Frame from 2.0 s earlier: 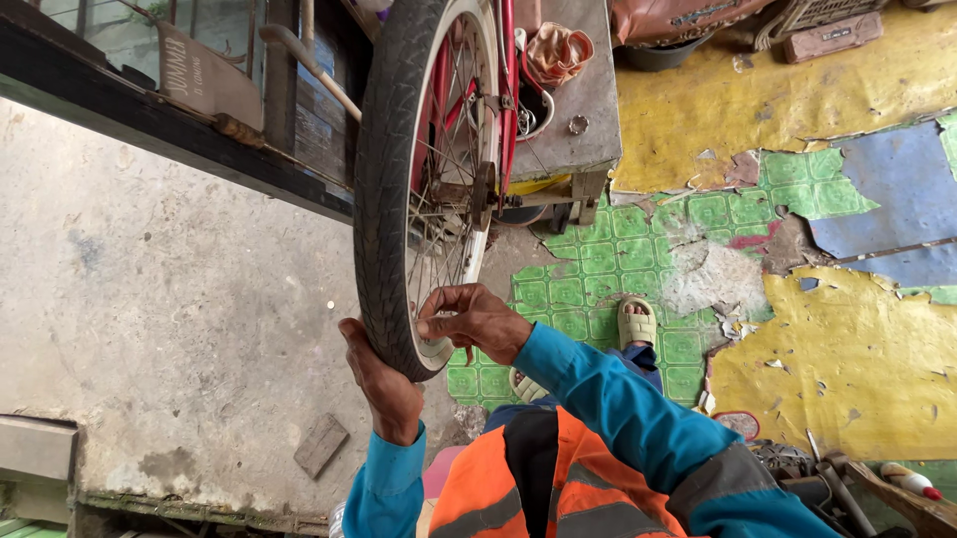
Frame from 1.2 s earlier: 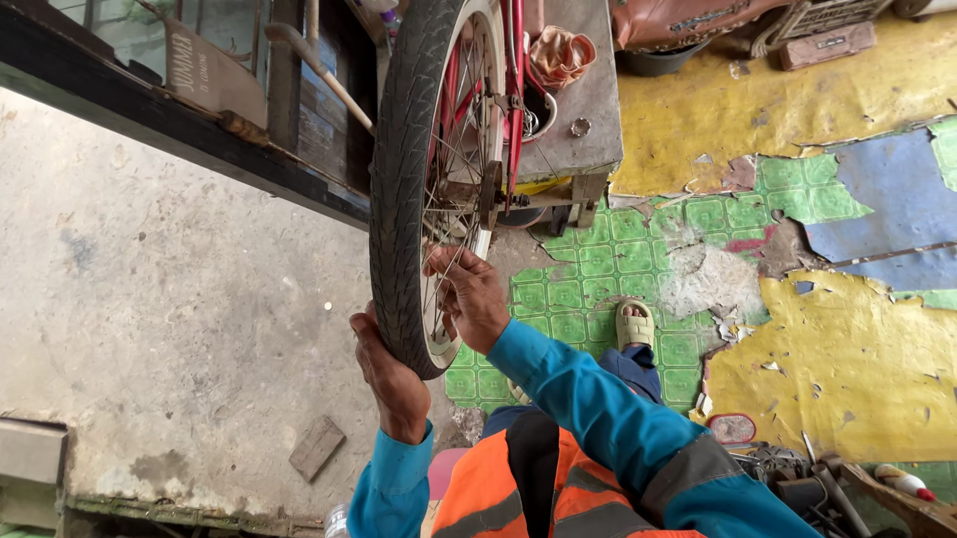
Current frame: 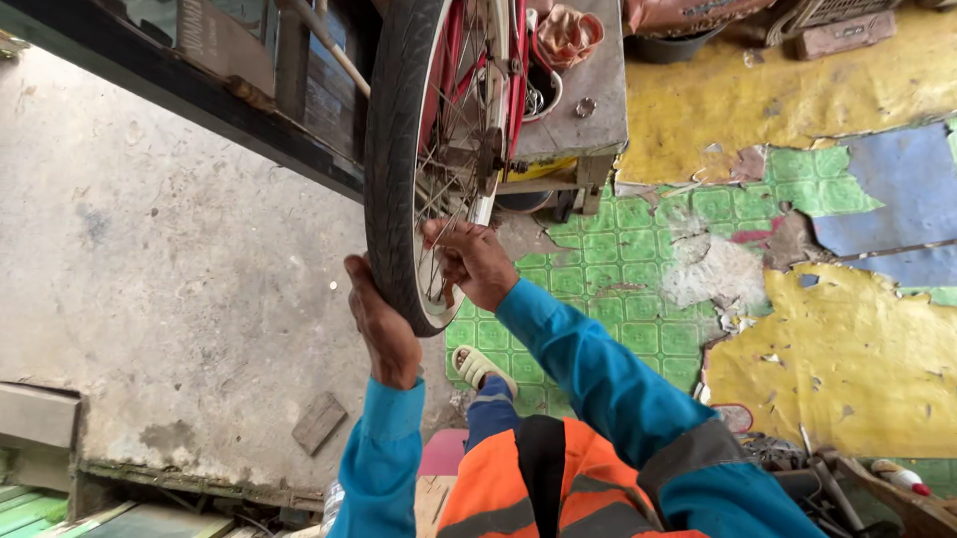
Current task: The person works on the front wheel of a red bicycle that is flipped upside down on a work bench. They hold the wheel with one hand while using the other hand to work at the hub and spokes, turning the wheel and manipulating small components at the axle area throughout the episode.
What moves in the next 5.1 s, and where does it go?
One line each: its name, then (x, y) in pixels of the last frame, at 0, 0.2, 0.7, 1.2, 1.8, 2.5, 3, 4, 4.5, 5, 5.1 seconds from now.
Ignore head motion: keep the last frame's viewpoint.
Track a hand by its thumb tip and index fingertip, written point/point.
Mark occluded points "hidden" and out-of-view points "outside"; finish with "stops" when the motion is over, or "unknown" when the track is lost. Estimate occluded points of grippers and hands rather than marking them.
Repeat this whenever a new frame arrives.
small thin-handled brush: (443, 262) (439, 283) (434, 272) (434, 248) (434, 244) (477, 263) (436, 252) (443, 252) (447, 242) (439, 222) (452, 247)
right hand: (433, 235)/(431, 242) (428, 260)/(427, 272) (428, 250)/(426, 260) (425, 226)/(425, 239) (427, 224)/(425, 238) (466, 244)/(459, 250) (421, 230)/(420, 245) (420, 226)/(427, 248) (419, 211)/(430, 236) (418, 197)/(434, 226) (420, 210)/(436, 238)

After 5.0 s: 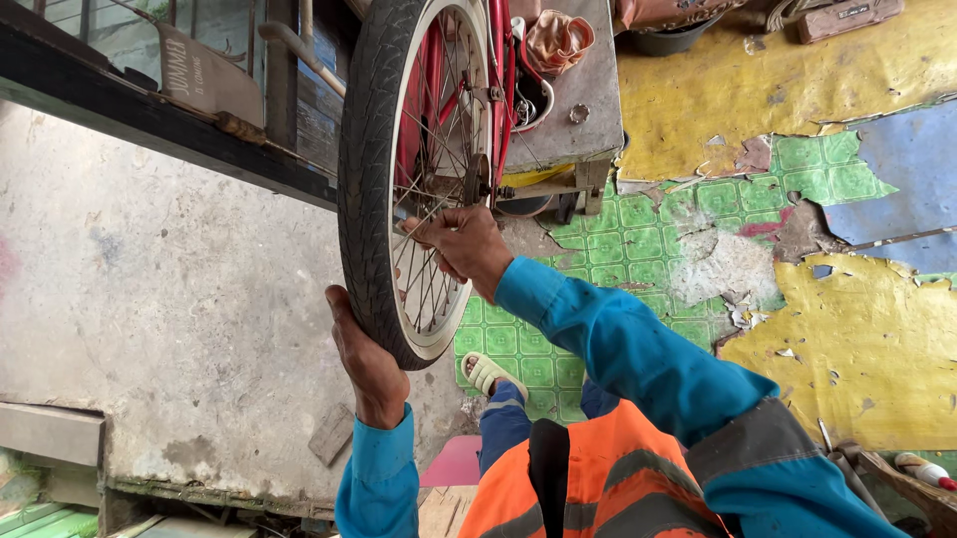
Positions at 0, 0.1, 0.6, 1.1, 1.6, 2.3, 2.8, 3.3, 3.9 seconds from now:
small thin-handled brush: (429, 245) (443, 271) (431, 259) (429, 245) (480, 284) (434, 326) (430, 322) (457, 308) (448, 277)
left hand: (328, 297)/(381, 266) (330, 301)/(383, 271) (336, 299)/(388, 277) (337, 296)/(397, 288) (331, 295)/(392, 283) (370, 343)/(395, 297) (366, 328)/(383, 284) (363, 324)/(381, 277) (363, 321)/(380, 276)
right hand: (406, 223)/(425, 250) (409, 236)/(427, 261) (420, 247)/(429, 259) (418, 235)/(428, 241) (478, 269)/(473, 286) (422, 312)/(434, 326) (415, 308)/(435, 326) (418, 268)/(450, 294) (424, 242)/(454, 268)

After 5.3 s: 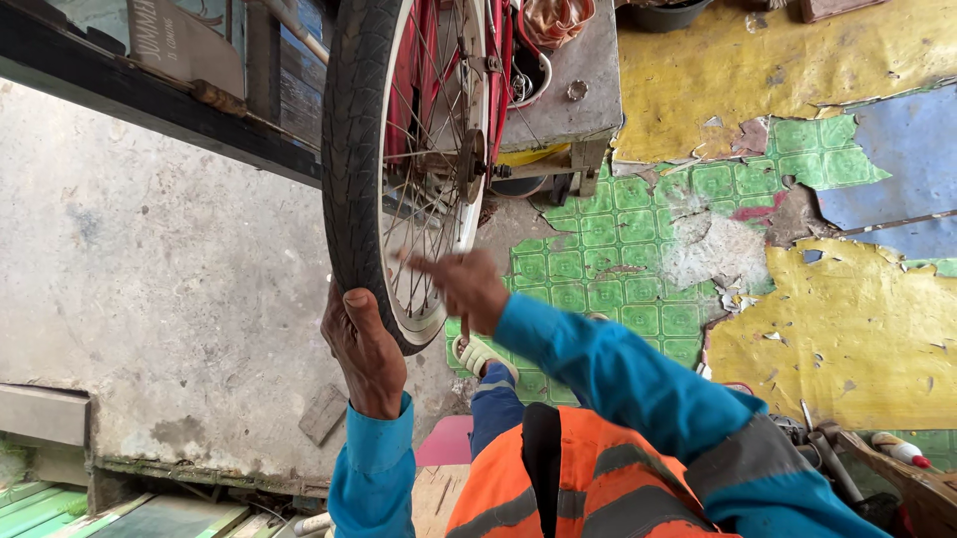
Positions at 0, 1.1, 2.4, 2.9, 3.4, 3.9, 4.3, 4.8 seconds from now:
small thin-handled brush: (449, 299) (448, 267) (449, 313) (443, 326) (449, 298) (444, 284) (434, 269) (437, 270)
left hand: (351, 290)/(370, 251) (299, 283)/(371, 246) (386, 266)/(401, 261) (403, 280)/(400, 278) (382, 278)/(395, 255) (367, 270)/(390, 252) (360, 279)/(383, 254) (373, 279)/(392, 255)
right hand: (406, 256)/(447, 284) (418, 226)/(446, 251) (444, 283)/(466, 310) (418, 299)/(452, 320) (416, 261)/(446, 288) (416, 250)/(444, 276) stops

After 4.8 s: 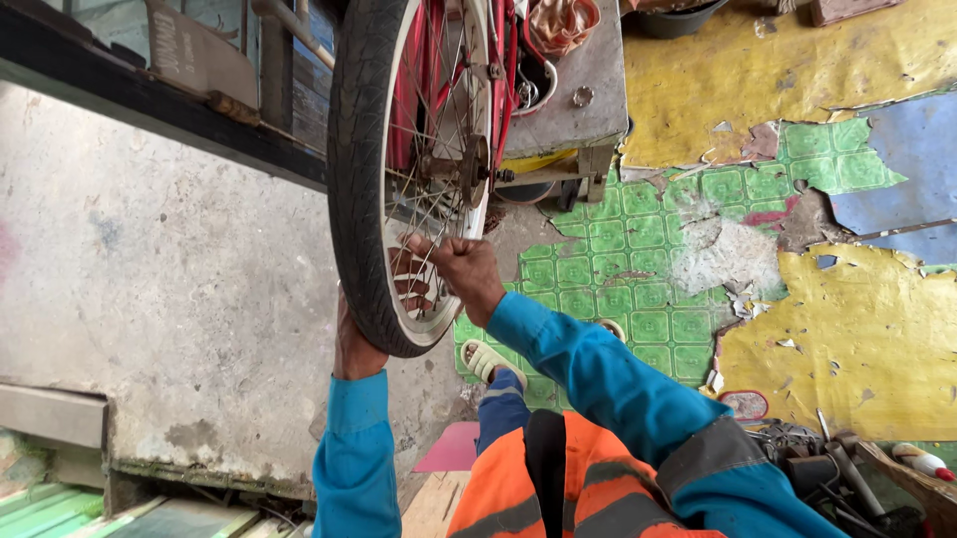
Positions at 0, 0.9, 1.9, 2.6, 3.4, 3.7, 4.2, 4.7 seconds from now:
bicycle wheel with black tire and white rim: (408, 161) (412, 172) (428, 153) stops
small thin-handled brush: (443, 272) (466, 291) (470, 324) (462, 288) (461, 295) (466, 332) (461, 301) (454, 277)
left hand: (379, 279)/(398, 257) (381, 257)/(416, 248) (392, 249)/(425, 237) (378, 247)/(416, 229) (384, 251)/(421, 238) (385, 252)/(420, 235) (386, 255)/(421, 242) (378, 253)/(418, 239)
right hand: (422, 247)/(448, 273) (438, 242)/(454, 269) (437, 273)/(456, 300) (437, 233)/(453, 259) (439, 242)/(443, 267) (436, 275)/(453, 304) (436, 245)/(447, 272) (440, 239)/(451, 269)

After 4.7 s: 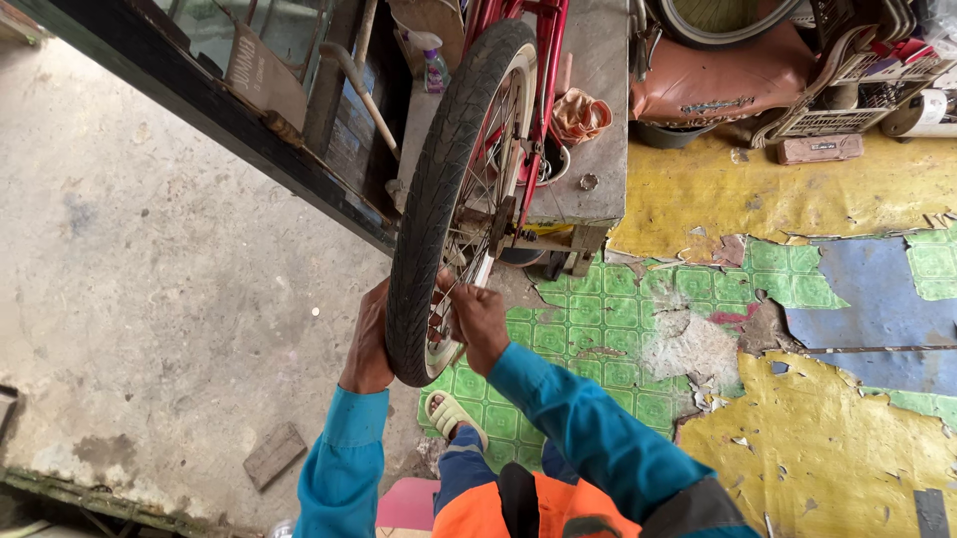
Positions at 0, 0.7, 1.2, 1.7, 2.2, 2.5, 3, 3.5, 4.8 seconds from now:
small thin-handled brush: (455, 321) (456, 366) (457, 317) (462, 339) (464, 376) (457, 377) (458, 353) (462, 351) (439, 321)
left hand: (398, 285)/(433, 279) (400, 283)/(434, 287) (397, 282)/(430, 280) (396, 278)/(433, 274) (391, 288)/(425, 284) (398, 297)/(426, 289) (394, 295)/(416, 280) (394, 295)/(424, 290) (377, 304)/(396, 328)
right hand: (448, 283)/(453, 314) (438, 307)/(451, 340) (444, 279)/(442, 304) (446, 280)/(455, 316) (461, 322)/(462, 353) (438, 325)/(459, 363) (432, 303)/(445, 331) (443, 298)/(436, 324) (421, 299)/(427, 322)

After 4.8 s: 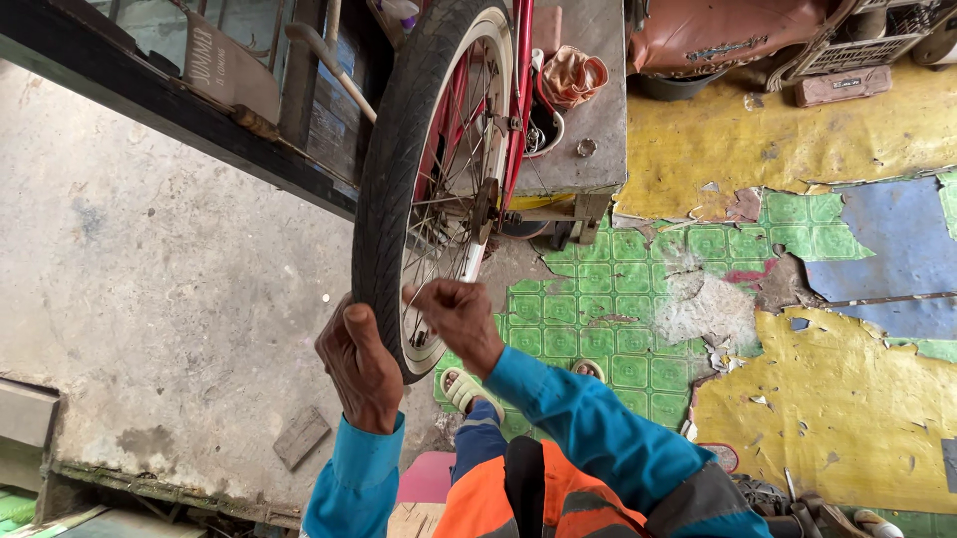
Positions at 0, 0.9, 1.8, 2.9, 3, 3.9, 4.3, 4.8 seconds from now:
small thin-handled brush: (431, 311) (429, 313) (425, 273) (431, 253) (431, 252) (421, 260) stops
left hand: (351, 308)/(382, 325) (354, 264)/(386, 298) (356, 252)/(381, 301) (356, 251)/(385, 296) (358, 250)/(381, 301) (356, 242)/(384, 294) (356, 238)/(383, 293) (356, 235)/(372, 298)
right hand: (410, 290)/(420, 313) (414, 294)/(411, 313) (420, 290)/(412, 266) (429, 264)/(421, 234) (429, 269)/(423, 236) (428, 280)/(417, 259) (431, 282)/(414, 252) (433, 282)/(412, 252)

